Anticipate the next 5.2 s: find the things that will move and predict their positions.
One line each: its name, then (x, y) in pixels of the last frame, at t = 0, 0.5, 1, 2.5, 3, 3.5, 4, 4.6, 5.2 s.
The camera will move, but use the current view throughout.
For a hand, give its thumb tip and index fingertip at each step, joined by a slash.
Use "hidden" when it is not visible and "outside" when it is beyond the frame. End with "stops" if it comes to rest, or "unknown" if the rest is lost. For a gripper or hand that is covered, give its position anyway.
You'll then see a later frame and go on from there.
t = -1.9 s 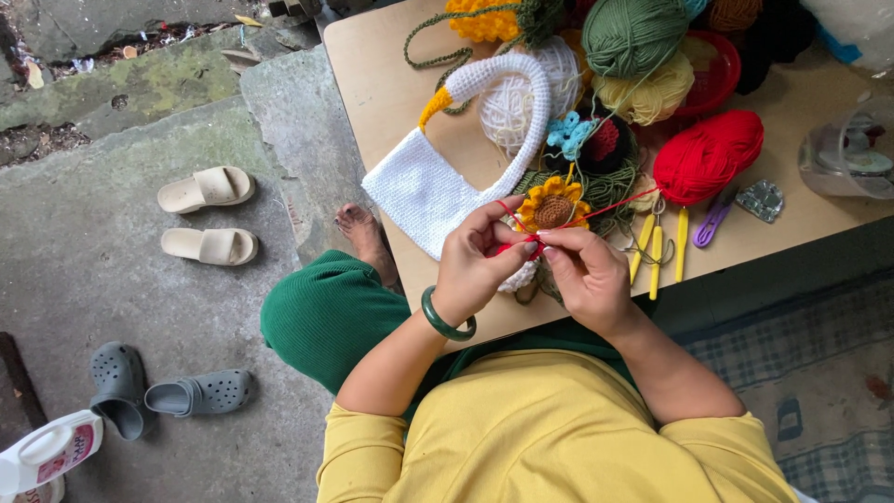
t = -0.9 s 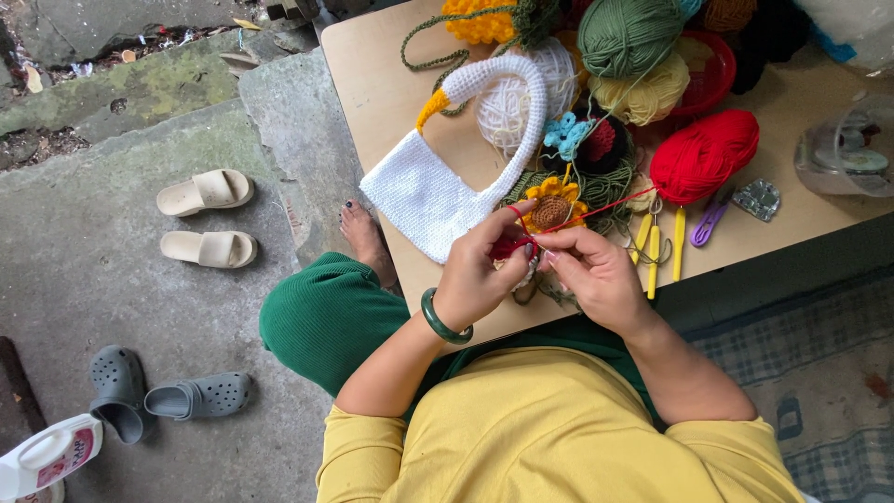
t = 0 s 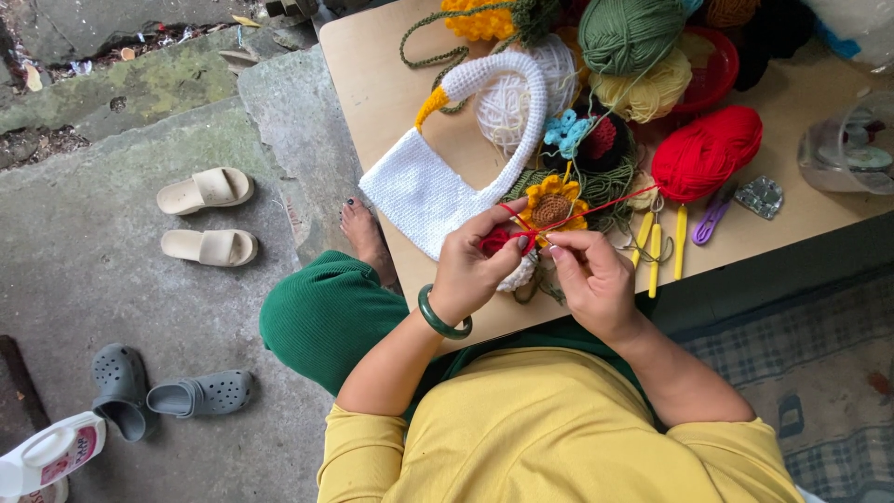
small red crochet piece: (504, 242) (505, 245) (503, 245) (511, 251) (515, 256) (520, 262) (508, 246) (511, 247) (515, 242)
yellow-handled crochet hook: (543, 242) (544, 248) (544, 249) (542, 248) hidden hidden hidden (541, 249) (556, 273)
left hand: (524, 239)/(519, 200) (523, 246)/(525, 213) (521, 247)/(527, 219) (528, 250)/(531, 226) (530, 250)/(539, 228) (530, 246)/(535, 224) (530, 249)/(527, 216) (529, 249)/(533, 225) (535, 237)/(533, 208)
right hand: (553, 249)/(549, 235) (563, 260)/(551, 252) (565, 258)/(550, 254) (572, 259)/(540, 246) (563, 256)/(538, 256) (547, 253)/(535, 235) (550, 246)/(535, 235) (555, 257)/(540, 237) (553, 246)/(548, 232)

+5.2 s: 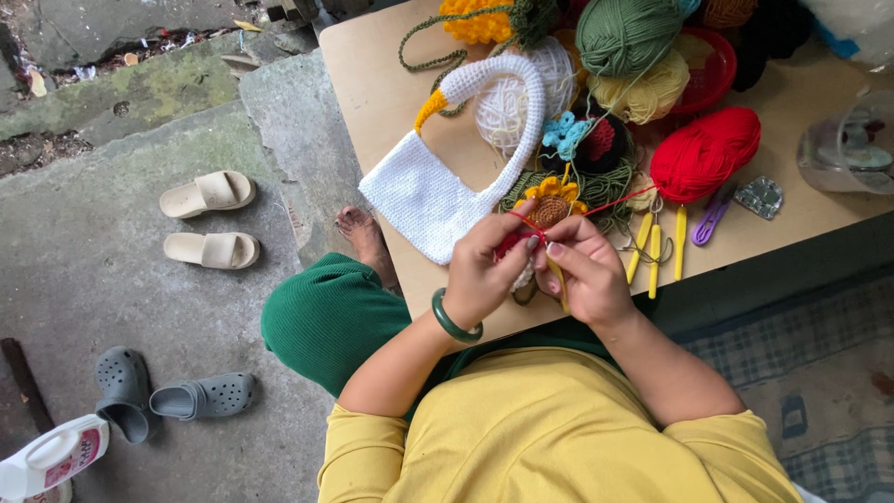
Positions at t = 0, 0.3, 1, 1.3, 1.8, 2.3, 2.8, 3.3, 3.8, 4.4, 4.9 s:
small red crochet piece: (514, 243) (505, 243) (502, 253) (518, 254) (514, 255) (515, 257) (515, 263) (515, 269) (518, 260) (510, 246) (509, 247)
yellow-handled crochet hook: (556, 274) (542, 245) (545, 260) (548, 257) (539, 253) hidden hidden hidden hidden hidden hidden
left hand: (534, 238)/(532, 209) (529, 238)/(527, 212) (527, 258)/(534, 239) (536, 256)/(538, 235) (530, 258)/(536, 234) (531, 253)/(537, 240) (529, 253)/(539, 235) (525, 251)/(533, 230) (523, 245)/(533, 219) (528, 246)/(522, 217) (526, 246)/(524, 216)
right hand: (552, 247)/(547, 233) (553, 248)/(549, 237) (570, 268)/(557, 265) (560, 262)/(547, 241) (568, 266)/(542, 251) (569, 265)/(542, 252) (560, 261)/(537, 256) (550, 260)/(531, 258) (551, 254)/(534, 240) (542, 252)/(540, 236) (552, 251)/(530, 238)

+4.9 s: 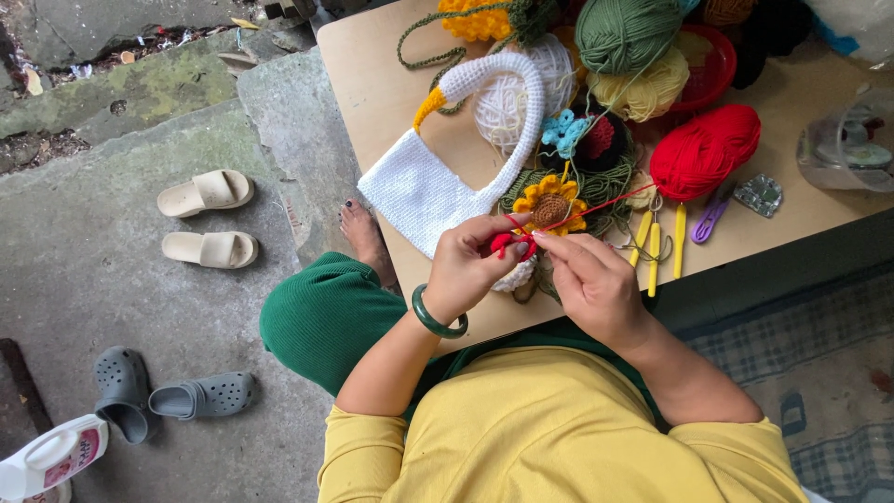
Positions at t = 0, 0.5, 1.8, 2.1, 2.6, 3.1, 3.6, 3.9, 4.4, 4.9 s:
small red crochet piece: (510, 246) (518, 243) (530, 268) (523, 256) (522, 246) (511, 243) (518, 242) (538, 252) (517, 236) (512, 240)
left hand: (526, 244)/(524, 214) (535, 241)/(534, 212) (536, 255)/(546, 236) (532, 248)/(535, 220) (539, 247)/(531, 213) (534, 243)/(531, 215) (535, 246)/(535, 223) (538, 248)/(545, 214) (521, 239)/(517, 198) (518, 244)/(527, 208)
right hand: (553, 250)/(531, 236) (555, 249)/(545, 227) (567, 259)/(544, 252) (559, 260)/(548, 240) (553, 248)/(557, 223) (558, 252)/(536, 240) (555, 255)/(541, 235) (552, 245)/(540, 236) (553, 245)/(547, 232) (561, 254)/(549, 248)

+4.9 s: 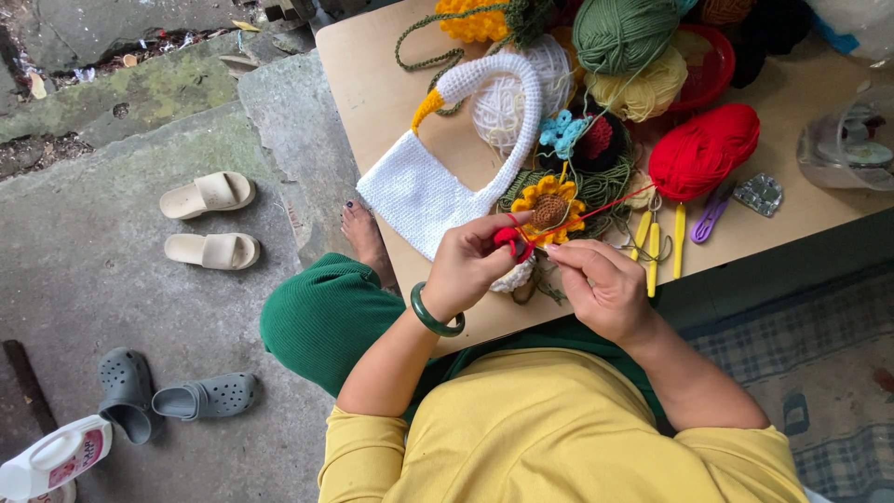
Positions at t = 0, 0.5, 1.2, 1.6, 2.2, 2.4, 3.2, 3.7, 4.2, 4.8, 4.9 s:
small red crochet piece: (511, 242) (513, 248) (523, 254) (522, 257) (523, 251) (522, 249) (523, 243) (522, 245) (525, 246) (533, 248) (533, 251)
left hand: (518, 246)/(526, 210) (516, 250)/(530, 226) (535, 259)/(540, 225) (529, 259)/(539, 223) (520, 255)/(527, 221) (518, 256)/(527, 223) (534, 251)/(531, 209) (521, 248)/(524, 210) (527, 246)/(530, 213) (535, 248)/(533, 219) (534, 248)/(530, 217)
right hand: (561, 255)/(548, 250) (566, 271)/(554, 264) (562, 264)/(550, 242) (565, 261)/(546, 249) (572, 259)/(543, 251) (573, 258)/(542, 249) (572, 252)/(543, 237) (573, 260)/(545, 249) (575, 258)/(544, 248) (569, 250)/(547, 232) (563, 250)/(549, 230)

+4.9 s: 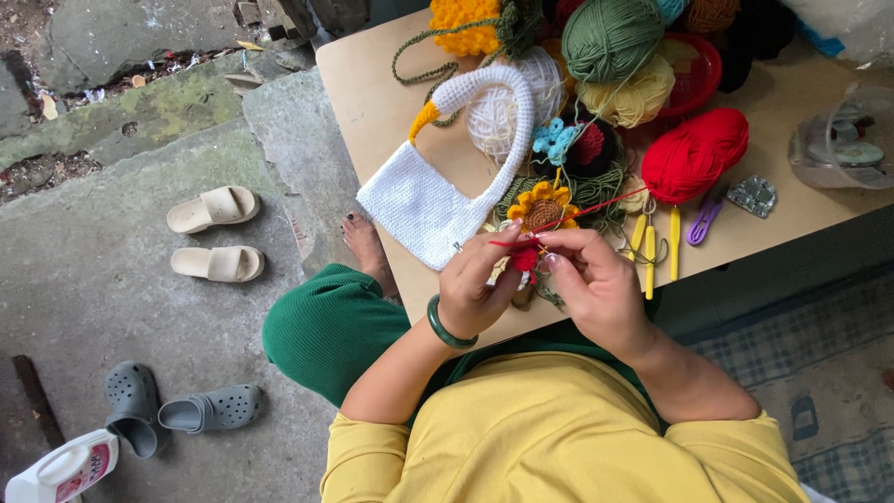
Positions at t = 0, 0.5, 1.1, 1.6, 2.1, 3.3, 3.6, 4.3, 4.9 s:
small red crochet piece: (524, 257) (515, 248) (507, 243) (520, 252) (515, 262) (512, 242) (513, 245) stops
left hand: (526, 255)/(520, 224) (520, 254)/(509, 208) (512, 245)/(512, 217) (529, 290)/(523, 207) (511, 264)/(523, 216) (520, 251)/(502, 189) (519, 252)/(512, 186) (516, 259)/(519, 197) (513, 258)/(521, 211)
right hand: (555, 256)/(541, 236) (545, 250)/(536, 235) (561, 257)/(527, 240) (562, 264)/(525, 246) (561, 263)/(524, 247) (548, 253)/(549, 238) (552, 258)/(544, 253) (560, 264)/(547, 258) (563, 268)/(550, 266)

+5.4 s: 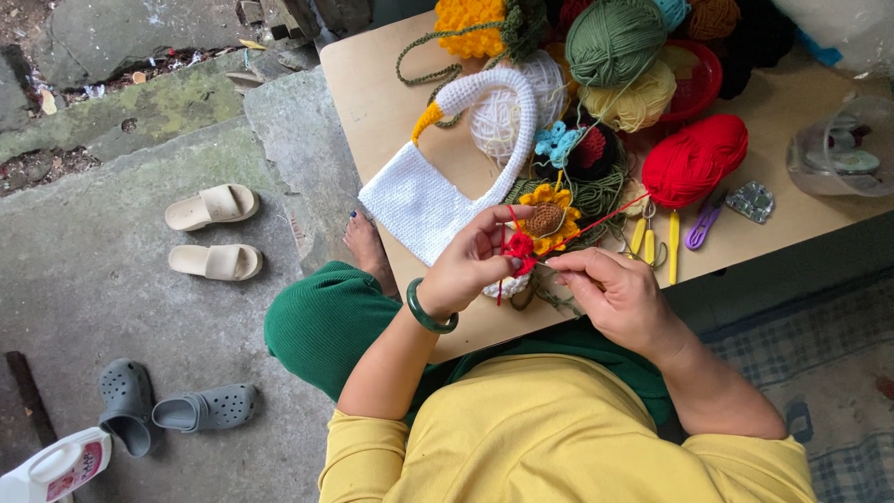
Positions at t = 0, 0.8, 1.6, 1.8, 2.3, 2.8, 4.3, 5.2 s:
small red crochet piece: (520, 251) (526, 253) (538, 262) (538, 259) (524, 254) (527, 258) (529, 245) (531, 242)
yellow-handled crochet hook: (546, 264) (551, 257) (534, 242) (534, 241) (533, 244) (539, 251) (544, 240) (553, 249)
left hand: (518, 263)/(526, 210) (532, 268)/(533, 212) (525, 245)/(536, 220) (525, 252)/(534, 217) (536, 262)/(535, 219) (532, 263)/(531, 219) (528, 250)/(520, 204) (523, 253)/(512, 197)
right hand: (565, 267)/(551, 263) (561, 263)/(546, 245) (558, 261)/(546, 242) (554, 258)/(543, 241) (549, 258)/(535, 247) (558, 259)/(544, 248) (565, 254)/(544, 246) (555, 252)/(559, 233)

